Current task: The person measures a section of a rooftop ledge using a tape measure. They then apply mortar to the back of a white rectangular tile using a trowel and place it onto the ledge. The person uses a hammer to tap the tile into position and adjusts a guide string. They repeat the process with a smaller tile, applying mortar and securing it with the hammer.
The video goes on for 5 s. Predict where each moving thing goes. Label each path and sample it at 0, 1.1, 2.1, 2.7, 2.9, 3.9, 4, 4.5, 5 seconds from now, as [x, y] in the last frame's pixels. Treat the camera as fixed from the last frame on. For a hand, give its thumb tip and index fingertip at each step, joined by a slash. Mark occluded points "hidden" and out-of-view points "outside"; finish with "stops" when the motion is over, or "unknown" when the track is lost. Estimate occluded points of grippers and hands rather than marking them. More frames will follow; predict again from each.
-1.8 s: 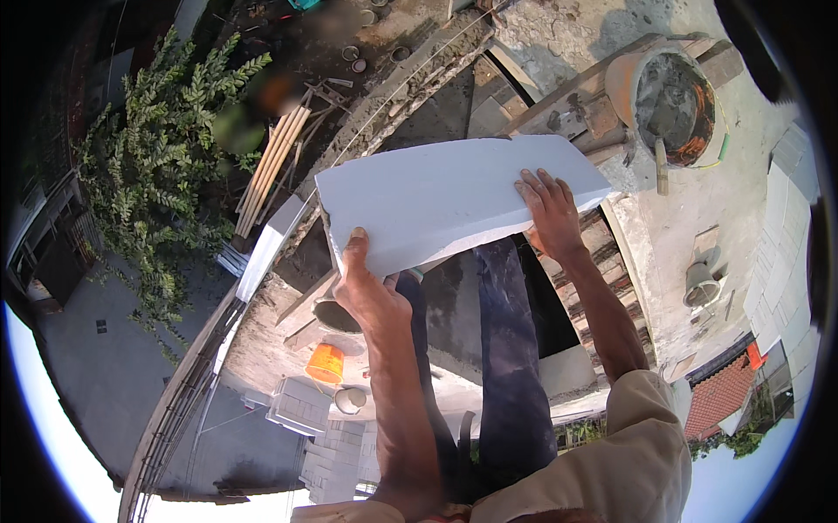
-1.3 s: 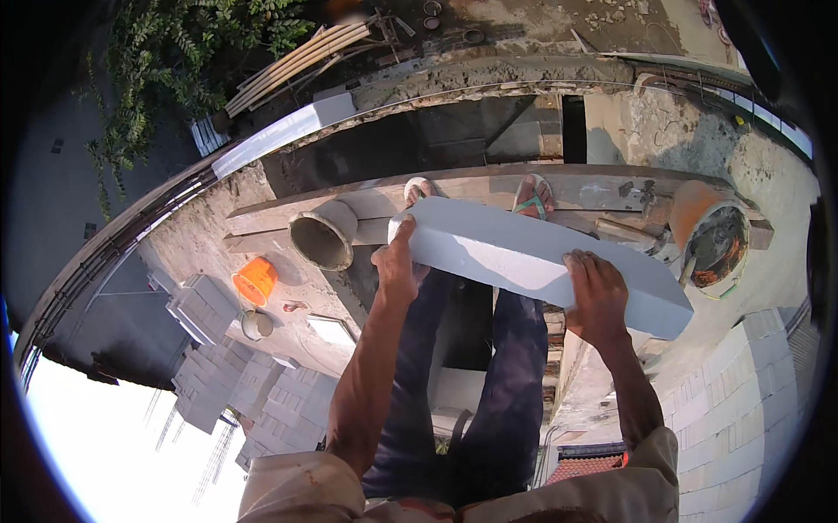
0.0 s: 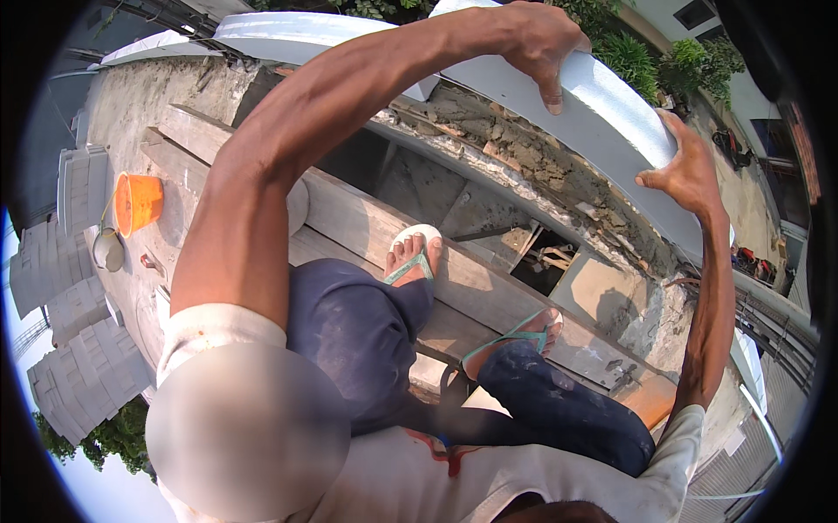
large white rectangular block: [596, 115] [572, 127] [595, 154] [593, 153] [594, 154] [594, 153] [596, 154] [574, 135] [573, 136]
claw hammer with wooden handle: [633, 417] [633, 417] [633, 417] [633, 417] [633, 417] [621, 403] [636, 381] [700, 281] [707, 165]
left hand: [553, 102]/[561, 59] [510, 125]/[535, 76] [507, 131]/[535, 68] [533, 116]/[526, 74] [535, 115]/[526, 73] [545, 95]/[520, 77] [549, 98]/[528, 79] [559, 107]/[544, 89] [555, 104]/[544, 88]
right hand: [648, 181]/[657, 112] [608, 183]/[618, 120] [589, 183]/[609, 119] [587, 365]/[603, 374] [576, 371]/[592, 388] [576, 402]/[566, 406] [585, 386]/[579, 391] [666, 298]/[667, 296] [707, 198]/[720, 184]

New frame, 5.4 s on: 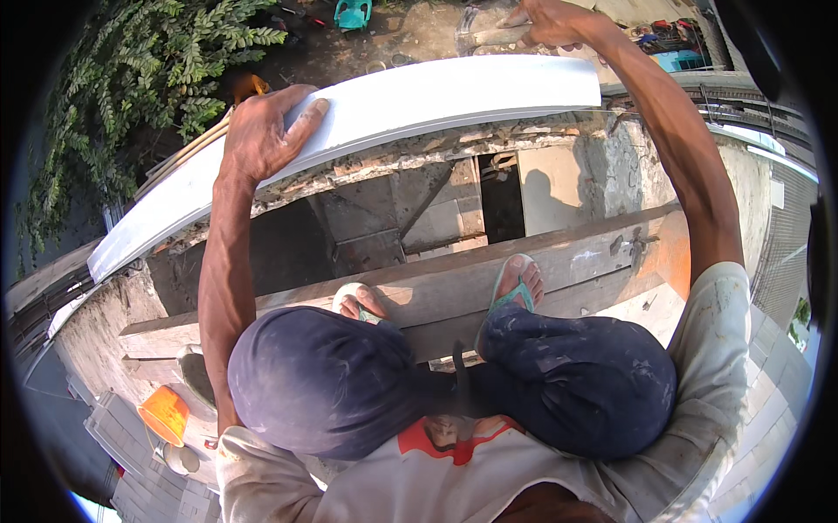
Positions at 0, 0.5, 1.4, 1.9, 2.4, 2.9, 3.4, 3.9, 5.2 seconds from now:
large white rectangular block: [412, 102] [407, 102] [339, 124] [359, 112] [367, 114] [357, 106] [366, 101] [368, 94] [442, 84]
claw hammer with wooden handle: [495, 35] [472, 43] [476, 17] [422, 92] [408, 103] [338, 101] [262, 142] [233, 169] [592, 164]
left hand: [321, 106]/[307, 94] [315, 111]/[300, 100] [325, 106]/[312, 92] [313, 99]/[314, 89] [275, 127]/[266, 106] [213, 177]/[203, 147] [214, 174]/[204, 145] [215, 174]/[206, 147] [460, 68]/[426, 67]
right hand: [528, 29]/[508, 19] [511, 45]/[493, 36] [507, 92]/[499, 36] [476, 145]/[449, 94] [470, 152]/[433, 107] [404, 154]/[363, 101] [341, 170]/[277, 146] [321, 182]/[252, 168] [579, 187]/[586, 165]

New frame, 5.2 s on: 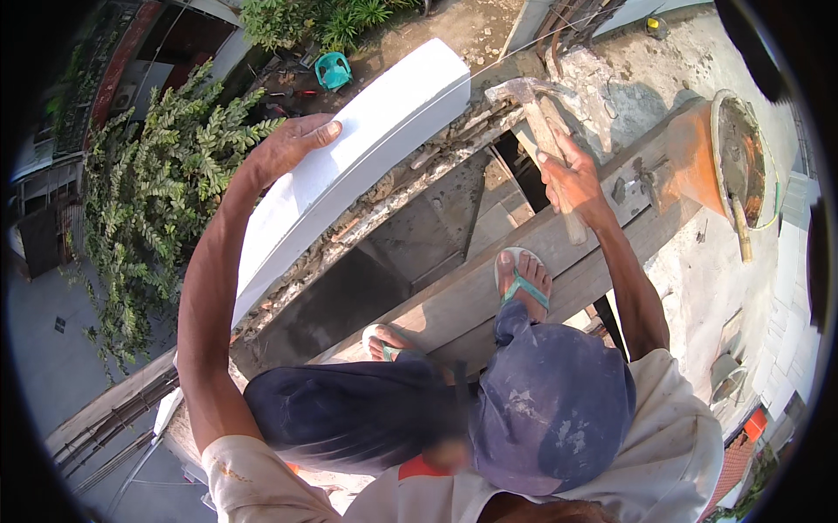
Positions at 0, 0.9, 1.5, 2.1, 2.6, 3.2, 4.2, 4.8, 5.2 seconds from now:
large white rectangular block: [351, 141] [359, 147] [360, 147] [348, 162] [353, 159] [351, 163] [319, 190] [295, 206] [297, 196]
claw hammer with wooden handle: [540, 128] [525, 95] [517, 104] [537, 129] [474, 88] [449, 105] [416, 150] [285, 222] [268, 240]
left hand: [342, 128]/[342, 129] [371, 123]/[357, 128] [372, 124]/[359, 125] [368, 133]/[362, 124] [370, 131]/[365, 124] [371, 134]/[364, 125] [237, 267]/[232, 243] [252, 284]/[221, 254] [253, 282]/[222, 254]
right hand: [540, 159]/[548, 130] [522, 120]/[526, 93] [517, 126]/[522, 98] [554, 177]/[557, 129] [518, 139]/[485, 93] [517, 145]/[472, 106] [469, 197]/[443, 148] [336, 235]/[290, 213] [321, 241]/[269, 236]

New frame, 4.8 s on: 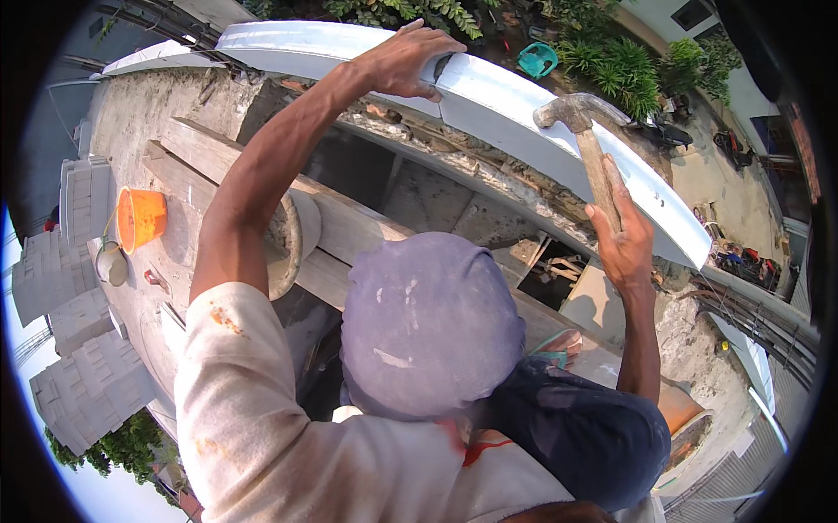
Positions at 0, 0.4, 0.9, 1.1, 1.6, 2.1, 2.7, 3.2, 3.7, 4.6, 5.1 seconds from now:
large white rectangular block: [574, 141] [597, 148] [585, 155] [571, 150] [579, 153] stops
claw hammer with wooden handle: [589, 150] [563, 131] [587, 229] [619, 301] [666, 301] [660, 293] [632, 343] [589, 377] [587, 376] [607, 367] [619, 361]
left hand: [429, 92]/[462, 46] [436, 93]/[465, 48] [459, 113]/[504, 57] [531, 159]/[593, 117] [556, 158]/[619, 140] [556, 158]/[619, 140] [593, 155]/[628, 139] [567, 156]/[579, 154] [580, 147]/[602, 118] [532, 246]/[524, 231] [433, 97]/[427, 38]
right hand: [595, 210]/[608, 161] [580, 193]/[586, 142] [582, 281]/[603, 241] [606, 320]/[625, 298] [656, 306]/[668, 295] [657, 297]/[670, 286] [616, 356]/[631, 344] [568, 390]/[586, 378] [563, 390]/[584, 379] [577, 371]/[591, 358] [585, 363]/[600, 347]

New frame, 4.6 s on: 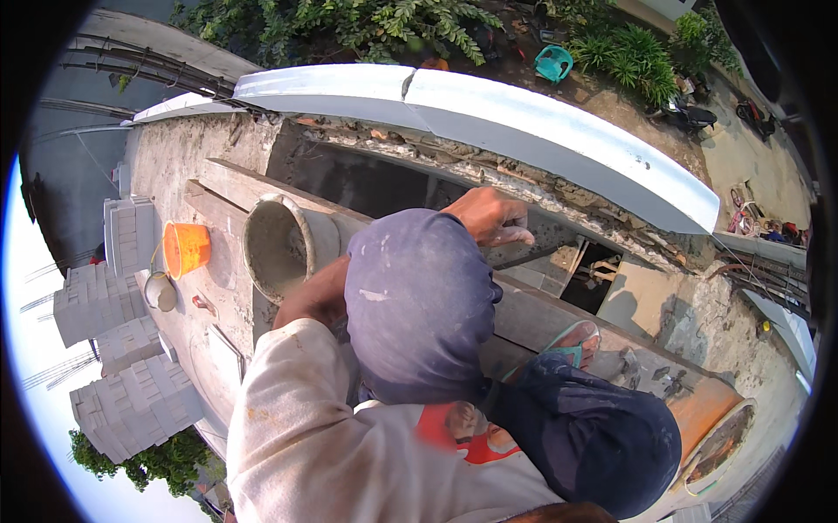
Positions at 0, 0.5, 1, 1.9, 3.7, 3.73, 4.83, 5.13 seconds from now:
large white rectangular block: [574, 137] [574, 137] [582, 128] [590, 132] [573, 150] stops
claw hammer with wooden handle: [631, 361] [647, 354] [597, 167] [539, 108] [623, 382] [610, 389] stops
left hand: [524, 235]/[516, 222] [414, 113]/[394, 63] [422, 110]/[425, 52] [420, 114]/[421, 57] [488, 345]/[493, 291] [487, 349]/[492, 293] outside/[312, 471] outside/[265, 477]
right hand: [602, 367]/[618, 353] [606, 357]/[624, 340] [595, 218]/[601, 170] [554, 159]/[532, 107] [611, 387]/[614, 368] [618, 387]/[615, 361] outside outside

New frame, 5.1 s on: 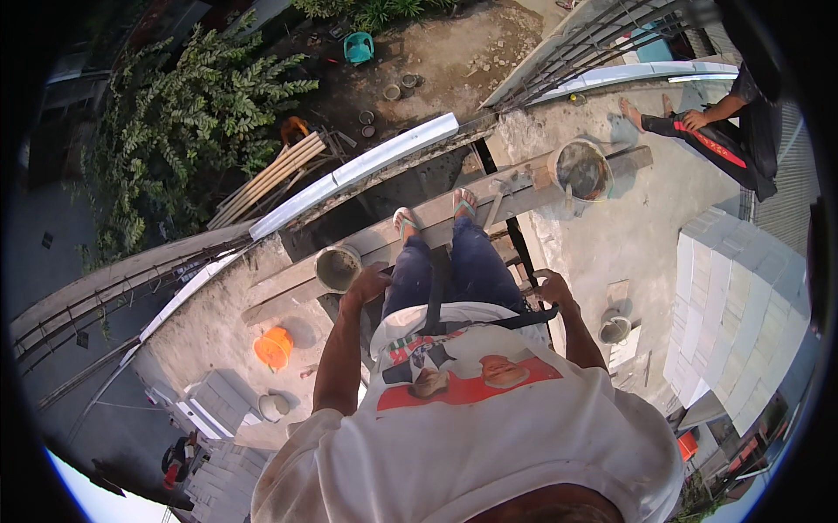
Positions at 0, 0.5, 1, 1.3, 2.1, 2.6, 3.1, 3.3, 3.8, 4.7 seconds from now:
left hand: [390, 280]/[387, 266] [362, 281]/[361, 280] [360, 242]/[361, 231] [365, 258]/[368, 250] [391, 273]/[393, 271] [382, 262]/[377, 259] [392, 271]/[390, 272] [382, 267]/[373, 256] [379, 266]/[376, 262] [392, 279]/[394, 267]
right hand: [535, 293]/[535, 277] [496, 300]/[499, 287] [489, 305]/[493, 290] [505, 297]/[508, 283] [520, 267]/[525, 247] [520, 267]/[524, 248] [521, 269]/[525, 250] [518, 269]/[522, 250] [519, 273]/[523, 255] [523, 281]/[530, 263]

